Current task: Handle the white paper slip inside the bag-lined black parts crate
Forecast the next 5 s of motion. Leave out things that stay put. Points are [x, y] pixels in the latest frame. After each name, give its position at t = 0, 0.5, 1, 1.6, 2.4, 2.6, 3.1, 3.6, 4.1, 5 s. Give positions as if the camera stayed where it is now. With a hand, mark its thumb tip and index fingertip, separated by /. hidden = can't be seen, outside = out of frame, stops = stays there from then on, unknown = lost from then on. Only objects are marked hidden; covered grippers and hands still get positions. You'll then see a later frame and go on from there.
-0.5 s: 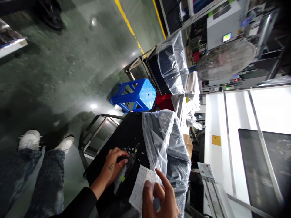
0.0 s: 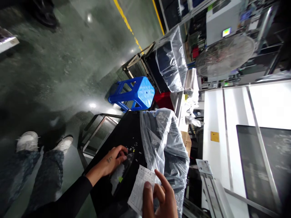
white paper slip: [141, 186] [143, 180] [122, 143] [123, 152] [121, 152] [121, 153] [122, 157] [122, 155] stops
left hand: [125, 156]/[127, 154] [126, 161]/[125, 160] [123, 161]/[121, 161] [122, 160]/[121, 160] [121, 159]/[120, 159] [121, 159]/[120, 159] [121, 158]/[119, 159] [120, 159]/[119, 160] stops

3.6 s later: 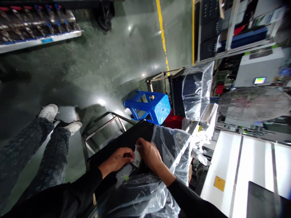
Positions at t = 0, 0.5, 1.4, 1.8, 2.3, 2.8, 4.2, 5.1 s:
left hand: [135, 160]/[133, 160] [132, 159]/[131, 159] [131, 159]/[130, 159] [130, 158]/[130, 158] [131, 158]/[129, 159] [131, 157]/[130, 158] [139, 158]/[144, 156] [141, 162]/[142, 160]
right hand: [141, 147]/[138, 146] [139, 155]/[136, 143] [140, 154]/[135, 147] [140, 155]/[135, 147] [139, 150]/[134, 144] [139, 150]/[134, 145] [148, 160]/[142, 160] [149, 153]/[146, 155]

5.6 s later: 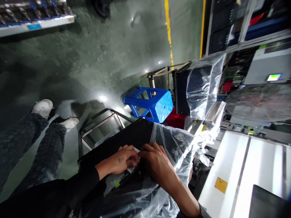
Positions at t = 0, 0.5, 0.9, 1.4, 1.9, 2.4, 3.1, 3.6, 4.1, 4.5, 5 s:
white paper slip: [135, 158] [131, 160] [131, 160] [130, 161] [130, 160] [132, 160] [131, 161] [130, 162] [129, 163] stops
left hand: [136, 164]/[137, 165] [128, 163]/[130, 164] [126, 164]/[128, 166] [123, 162]/[128, 163] [124, 169]/[129, 164] [128, 167]/[127, 173] [125, 168]/[125, 172] [123, 168]/[122, 171] [124, 166]/[120, 170] [123, 167]/[118, 170] [121, 169]/[117, 168]
right hand: [142, 158]/[138, 160] [138, 162]/[134, 165] [135, 167]/[133, 170] [133, 168]/[134, 173] [133, 168]/[132, 171] [133, 169]/[130, 173] [132, 169]/[131, 173] [132, 169]/[131, 173] [132, 171]/[132, 175] [131, 171]/[130, 173] [129, 168]/[131, 171]

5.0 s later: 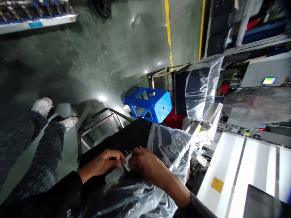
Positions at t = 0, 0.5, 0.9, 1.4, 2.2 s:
white paper slip: [128, 162] [127, 164] [128, 163] [134, 162] [137, 160]
left hand: [121, 166]/[118, 165] [122, 164]/[121, 166] [128, 163]/[127, 164] [128, 169]/[130, 156] [124, 180]/[136, 173]
right hand: [129, 165]/[131, 168] [128, 169]/[132, 173] [131, 168]/[133, 171] [149, 153]/[141, 146] [170, 161]/[181, 155]

